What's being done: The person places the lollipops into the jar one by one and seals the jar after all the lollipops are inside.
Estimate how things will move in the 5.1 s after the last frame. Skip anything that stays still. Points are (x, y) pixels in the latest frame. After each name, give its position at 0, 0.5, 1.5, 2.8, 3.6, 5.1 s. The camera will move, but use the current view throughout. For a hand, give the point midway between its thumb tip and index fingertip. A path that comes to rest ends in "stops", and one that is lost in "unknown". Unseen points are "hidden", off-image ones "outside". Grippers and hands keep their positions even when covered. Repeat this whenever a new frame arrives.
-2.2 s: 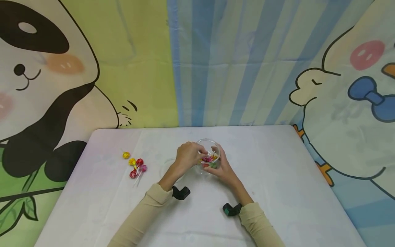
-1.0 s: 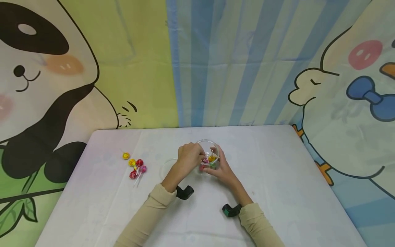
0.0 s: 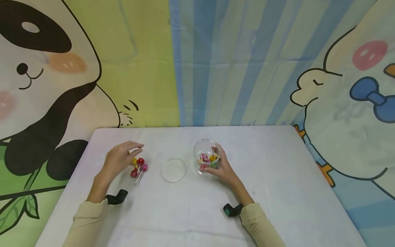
yellow lollipop: (127, 155) (127, 155) (158, 141) (210, 157) (207, 157) (206, 157)
left hand: (141, 151) (118, 147) (147, 139) (206, 151) (204, 154) (135, 179)

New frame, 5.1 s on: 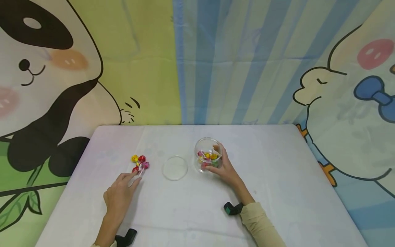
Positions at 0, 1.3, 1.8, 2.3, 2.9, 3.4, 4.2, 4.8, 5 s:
pink-purple lollipop: (146, 165) (157, 169) (185, 153) (212, 156) stops
left hand: (136, 177) (144, 170) (174, 155) (205, 152) (207, 157) (206, 156) (146, 168) (138, 171) (137, 168)

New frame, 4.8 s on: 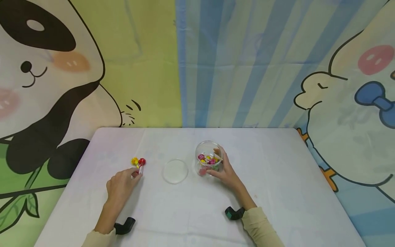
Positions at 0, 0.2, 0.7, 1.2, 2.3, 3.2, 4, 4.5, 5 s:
red lollipop: (142, 162) (142, 162) (145, 163) (171, 151) (212, 156) stops
left hand: (138, 174) (136, 171) (135, 165) (156, 154) (205, 155) (207, 153) (183, 152) (140, 170) (133, 166)

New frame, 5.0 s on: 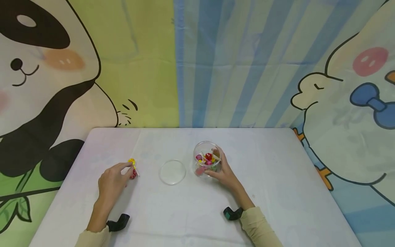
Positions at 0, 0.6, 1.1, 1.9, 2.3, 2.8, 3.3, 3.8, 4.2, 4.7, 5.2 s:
red lollipop: (133, 174) (135, 176) (142, 166) (146, 168) (151, 168) (184, 150) (210, 156) stops
left hand: (130, 167) (134, 161) (137, 159) (129, 177) (136, 169) (171, 150) (205, 156) (208, 158) (200, 152) (150, 175) (140, 174)

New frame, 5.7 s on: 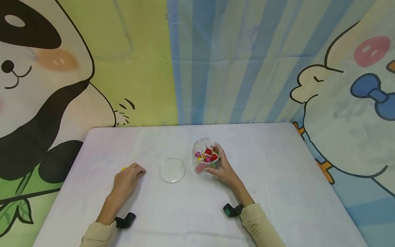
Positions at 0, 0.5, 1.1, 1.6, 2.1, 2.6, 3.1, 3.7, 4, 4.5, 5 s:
yellow lollipop: (124, 169) (133, 172) (144, 176) (149, 174) (179, 153) (204, 149) (206, 154) stops
left hand: (142, 175) (147, 173) (137, 171) (134, 182) (165, 150) (196, 149) (199, 152) (192, 144) (165, 152) (160, 170) (170, 170)

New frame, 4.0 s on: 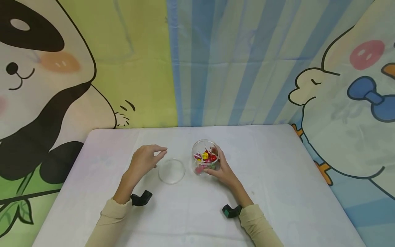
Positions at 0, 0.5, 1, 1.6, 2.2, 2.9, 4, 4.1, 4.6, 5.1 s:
clear round jar lid: (171, 172) (171, 172) (174, 170) (178, 164) (178, 160) (175, 155) (180, 144) (182, 145) (206, 151) (208, 153)
left hand: (165, 152) (159, 171) (169, 171) (174, 163) (173, 158) (174, 153) (183, 145) (187, 146) (208, 152) (209, 157)

